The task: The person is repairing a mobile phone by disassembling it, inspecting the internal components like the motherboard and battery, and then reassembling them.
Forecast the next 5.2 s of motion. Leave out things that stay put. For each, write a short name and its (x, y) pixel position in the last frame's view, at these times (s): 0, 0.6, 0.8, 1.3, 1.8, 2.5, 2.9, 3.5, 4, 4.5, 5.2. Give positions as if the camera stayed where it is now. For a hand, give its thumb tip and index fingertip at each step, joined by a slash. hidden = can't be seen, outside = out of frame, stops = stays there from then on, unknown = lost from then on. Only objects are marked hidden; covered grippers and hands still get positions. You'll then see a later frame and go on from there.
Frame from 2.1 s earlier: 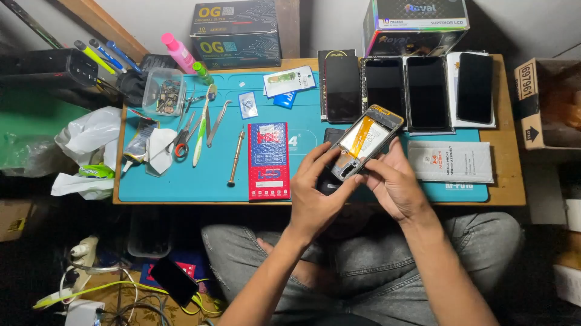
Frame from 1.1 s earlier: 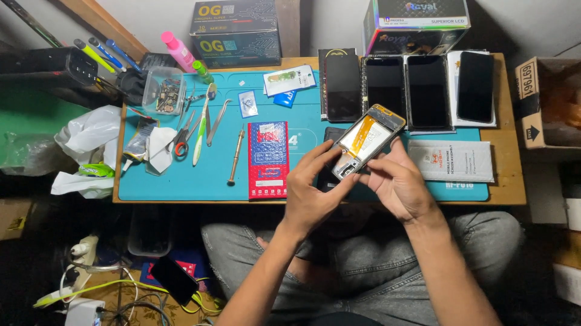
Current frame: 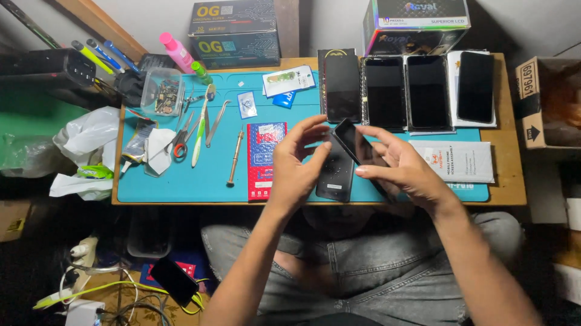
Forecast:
smartphone body with battery and orange flex cable: (363, 156) (364, 150) (364, 150) (368, 150) (370, 151) (365, 154) (369, 155) (382, 154) (380, 154) (384, 153) (391, 152)
small SIM card tray: hidden hidden hidden hidden hidden (294, 127) hidden hidden hidden hidden (257, 88)
left hand: (329, 145)/(327, 117) (336, 148)/(340, 147) (338, 151)/(341, 150) (340, 145)/(341, 143) (335, 149)/(338, 139) (288, 131)/(290, 125) (250, 83)/(256, 82) (247, 93)/(251, 85) (247, 94)/(253, 88) (247, 85)/(255, 79) (404, 193)/(385, 167)
right hand: (360, 179)/(355, 128) (353, 174)/(373, 122) (352, 173)/(373, 122) (354, 173)/(377, 124) (357, 173)/(379, 125) (351, 173)/(375, 127) (356, 176)/(379, 129) (363, 170)/(393, 124) (365, 170)/(393, 125) (364, 170)/(394, 124) (408, 139)/(376, 132)

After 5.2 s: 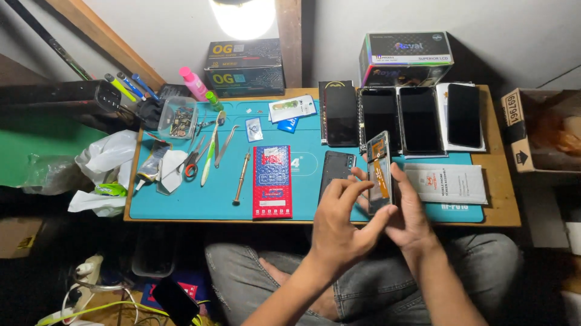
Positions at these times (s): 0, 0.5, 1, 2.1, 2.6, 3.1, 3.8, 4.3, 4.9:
smartphone body with battery and orange flex cable: (381, 172) (384, 171) (375, 171) (371, 169) (370, 169) (371, 170) (356, 176) (347, 179) (344, 202)
black phone midframe: (377, 172) (371, 173) (329, 169) (272, 182) (265, 188) (271, 185) stops
left hand: (393, 209)/(375, 186) (393, 209)/(371, 182) (324, 194)/(329, 175) (264, 203)/(260, 184) (284, 231)/(238, 193) (286, 210)/(269, 192) (359, 214)/(351, 198) (363, 216)/(351, 198) (309, 187)/(301, 173)
right hand: (397, 161)/(368, 155) (401, 165)/(363, 156) (400, 159)/(363, 151) (392, 162)/(364, 149) (392, 161)/(363, 150) (394, 161)/(363, 150) (384, 169)/(341, 159) (373, 172)/(334, 163) (378, 195)/(358, 178)

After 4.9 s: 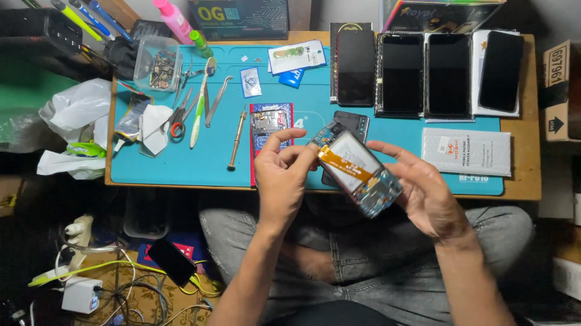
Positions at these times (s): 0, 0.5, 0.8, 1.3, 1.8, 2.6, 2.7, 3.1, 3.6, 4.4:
smartphone body with battery and orange flex cable: (354, 169) (360, 177) (360, 180) (361, 188) (357, 168) (364, 178) (365, 180) (379, 158) (380, 133) (375, 130)
left hand: (315, 150)/(305, 133) (335, 153)/(337, 141) (337, 153)/(338, 144) (335, 152)/(341, 148) (345, 158)/(347, 146) (332, 153)/(342, 135) (335, 156)/(343, 136) (329, 160)/(328, 142) (347, 172)/(357, 165) (355, 170)/(356, 167)
right hand: (396, 164)/(372, 141) (362, 181)/(363, 153) (359, 184)/(362, 156) (358, 191)/(357, 163) (363, 180)/(360, 153) (368, 183)/(364, 152) (368, 184)/(363, 150) (439, 137)/(387, 127) (389, 155)/(393, 116) (376, 159)/(397, 104)

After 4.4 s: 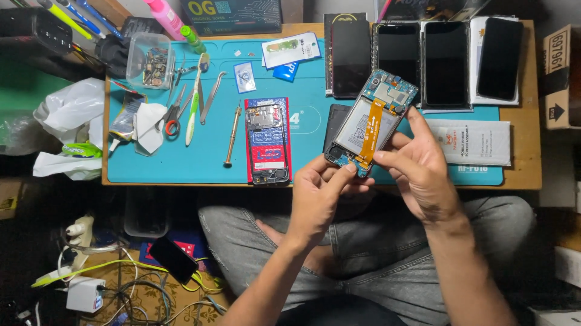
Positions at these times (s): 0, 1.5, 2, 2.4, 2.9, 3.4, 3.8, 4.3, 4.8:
smartphone body with battery and orange flex cable: (372, 123) (375, 129) (364, 142) (364, 148) (375, 126) (396, 107) (393, 109) (386, 113) (398, 113)
left hand: (352, 164)/(354, 162) (345, 151)/(329, 136) (369, 129)/(370, 124) (363, 137)/(362, 131) (350, 144)/(351, 140) (364, 155)/(363, 150) (365, 157)/(361, 154) (363, 160)/(360, 156) (356, 148)/(330, 140)
right hand: (374, 153)/(395, 97) (378, 150)/(401, 103) (369, 163)/(379, 115) (366, 167)/(371, 118) (372, 148)/(393, 107) (382, 137)/(426, 107) (378, 138)/(424, 101) (375, 141)/(412, 100) (379, 144)/(420, 111)

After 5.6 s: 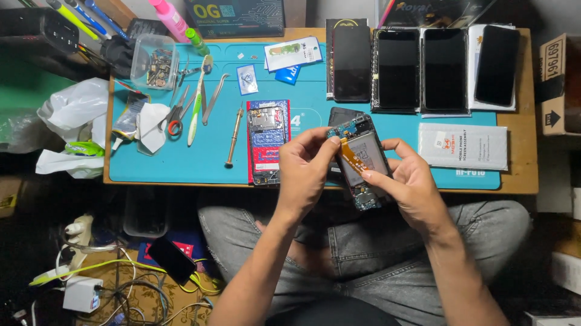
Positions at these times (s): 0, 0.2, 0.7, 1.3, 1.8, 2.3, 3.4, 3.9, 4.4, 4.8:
smartphone body with battery and orange flex cable: (361, 162) (367, 169) (366, 159) (367, 157) (369, 160) (372, 169) (373, 153) (374, 161) (374, 167) (370, 172)
left hand: (340, 141)/(340, 131) (348, 144)/(350, 134) (352, 134)/(348, 128) (355, 129)/(350, 125) (354, 129)/(348, 128) (354, 141)/(352, 127) (364, 140)/(359, 134) (360, 148)/(353, 148) (351, 152)/(353, 156) (340, 140)/(341, 137)
right hand: (360, 173)/(368, 145) (364, 165)/(365, 134) (360, 158)/(364, 135) (363, 163)/(362, 150) (363, 162)/(362, 151) (367, 158)/(373, 128) (365, 161)/(367, 136) (366, 161)/(374, 131) (361, 166)/(374, 131) (359, 171)/(369, 133)

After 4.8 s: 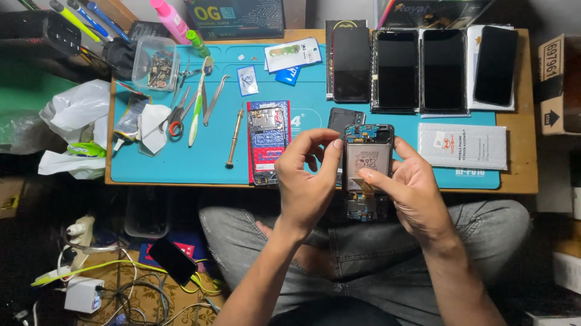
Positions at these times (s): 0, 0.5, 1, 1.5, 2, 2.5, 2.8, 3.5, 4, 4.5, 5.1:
smartphone body with battery and orange flex cable: (369, 172) (368, 174) (370, 176) (369, 178) (367, 180) (368, 185) (379, 160) (384, 138) (361, 182) stops
left hand: (339, 140)/(340, 137) (356, 147)/(356, 140) (355, 147)/(355, 144) (349, 152)/(349, 149) (344, 156)/(344, 149) (338, 151)/(348, 145) (320, 151)/(333, 141) (340, 170)/(335, 150) (342, 147)/(348, 139) (339, 150)/(347, 137) (336, 149)/(338, 145)
right hand: (358, 171)/(368, 133) (352, 178)/(361, 137) (355, 179)/(361, 135) (359, 184)/(360, 140) (359, 187)/(358, 146) (374, 163)/(362, 146) (451, 125)/(388, 125) (403, 141)/(394, 127) (354, 170)/(352, 147) (351, 176)/(356, 146) (352, 175)/(358, 148)

